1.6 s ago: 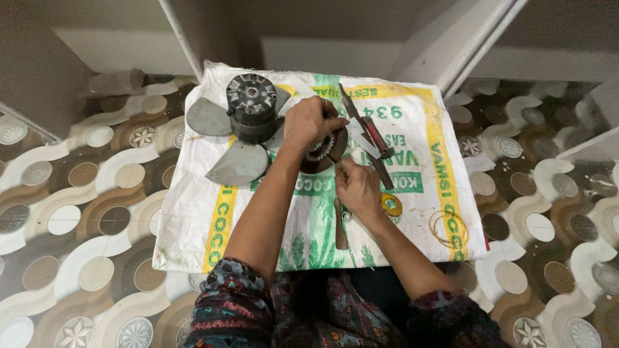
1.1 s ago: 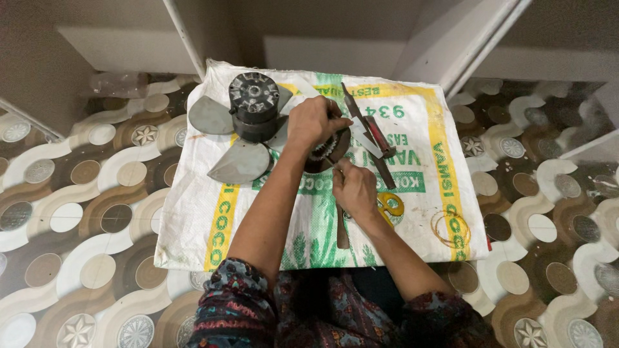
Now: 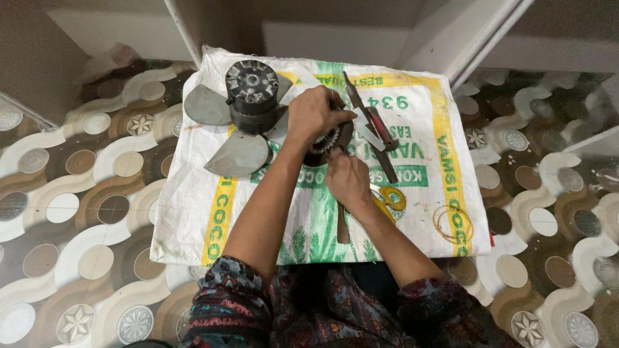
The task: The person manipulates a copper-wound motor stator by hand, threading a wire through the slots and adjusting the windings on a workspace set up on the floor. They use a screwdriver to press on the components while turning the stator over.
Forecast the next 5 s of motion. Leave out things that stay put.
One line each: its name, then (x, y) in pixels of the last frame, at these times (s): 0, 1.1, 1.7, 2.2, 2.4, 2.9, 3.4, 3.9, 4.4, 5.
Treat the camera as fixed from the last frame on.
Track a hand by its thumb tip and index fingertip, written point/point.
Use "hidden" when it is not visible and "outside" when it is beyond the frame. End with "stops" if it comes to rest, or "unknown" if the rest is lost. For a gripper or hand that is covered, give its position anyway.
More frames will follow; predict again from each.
left hand: (353, 118)/(339, 109) (348, 113)/(336, 106) (356, 116)/(343, 108) (354, 116)/(343, 108) (356, 117)/(342, 108) (356, 130)/(338, 97) (341, 129)/(323, 96) (363, 120)/(347, 101) (359, 113)/(343, 105) (358, 117)/(345, 110)
right hand: (333, 161)/(332, 162) (343, 159)/(345, 159) (339, 154)/(341, 153) (342, 157)/(342, 154) (343, 158)/(343, 156) (341, 157)/(340, 155) (348, 161)/(350, 159) (351, 159)/(353, 157) (346, 165)/(346, 162) (335, 159)/(338, 159)

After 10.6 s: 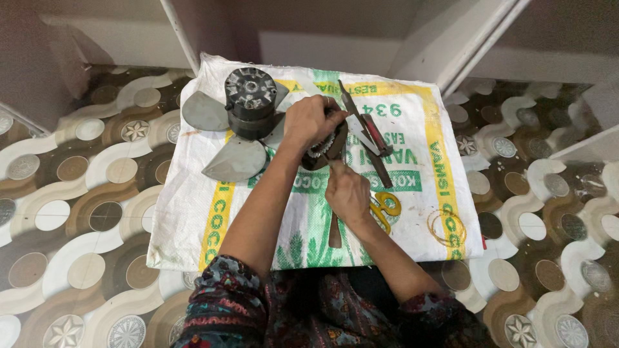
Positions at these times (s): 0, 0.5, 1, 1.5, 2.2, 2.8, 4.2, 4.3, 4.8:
thin screwdriver-like rod: (327, 159) hidden hidden hidden hidden hidden (365, 169) (363, 166) (360, 161)
right hand: (335, 172)/(333, 163) (339, 169)/(334, 161) (333, 172)/(329, 164) (332, 158)/(329, 158) (336, 164)/(334, 165) (329, 169)/(329, 167) (330, 162)/(334, 156) stops

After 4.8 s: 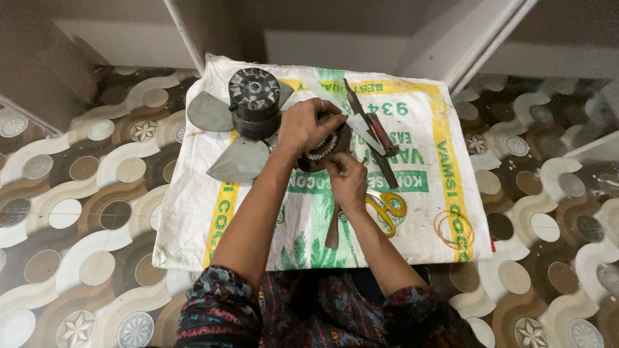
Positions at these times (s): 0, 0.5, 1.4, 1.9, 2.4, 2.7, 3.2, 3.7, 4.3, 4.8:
thin screwdriver-like rod: (363, 161) (363, 163) (361, 163) (359, 163) (355, 151) (352, 148) hidden hidden hidden hidden
right hand: (328, 163)/(327, 156) (327, 164)/(326, 157) (325, 166)/(324, 162) (329, 163)/(327, 156) (332, 168)/(330, 164) (337, 165)/(328, 154) (336, 170)/(343, 163) (342, 172)/(354, 161) (352, 161)/(363, 158) (339, 158)/(336, 147)

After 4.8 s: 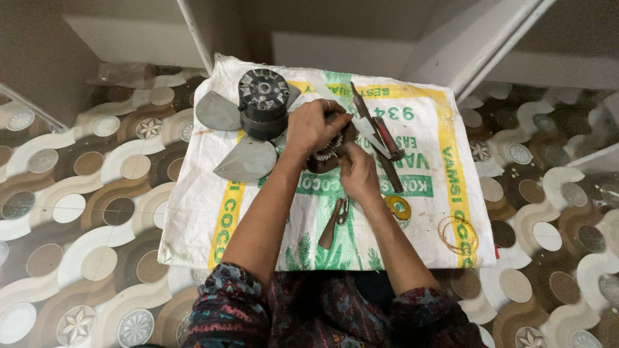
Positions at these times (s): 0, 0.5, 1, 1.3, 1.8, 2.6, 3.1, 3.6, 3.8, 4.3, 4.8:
thin screwdriver-like rod: hidden hidden hidden hidden (363, 143) (339, 182) (344, 162) stops
right hand: (345, 160)/(343, 149) (344, 163)/(340, 160) (338, 167)/(338, 162) (338, 166)/(338, 162) (364, 144)/(365, 144) (346, 173)/(351, 168) (359, 166)/(356, 164) (355, 167)/(351, 162) (350, 166)/(347, 162) (347, 166)/(346, 164) (348, 166)/(342, 155)

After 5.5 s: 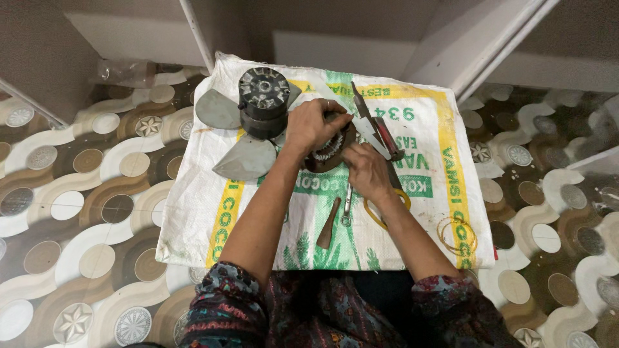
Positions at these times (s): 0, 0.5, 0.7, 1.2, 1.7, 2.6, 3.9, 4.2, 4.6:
round motor stator: (328, 141) (328, 143) (327, 141) (328, 140) (330, 141) (328, 143) (344, 135) (337, 135) (338, 134)
left hand: (350, 118)/(342, 113) (352, 121)/(342, 116) (350, 116)/(340, 112) (351, 115)/(341, 111) (351, 118)/(343, 113) (347, 117)/(338, 106) (369, 119)/(354, 103) (359, 116)/(342, 102) (359, 113)/(341, 99)
right hand: (357, 162)/(346, 157) (349, 166)/(343, 159) (345, 160)/(344, 156) (345, 163)/(342, 160) (344, 164)/(343, 159) (345, 164)/(343, 159) (355, 160)/(356, 157) stops

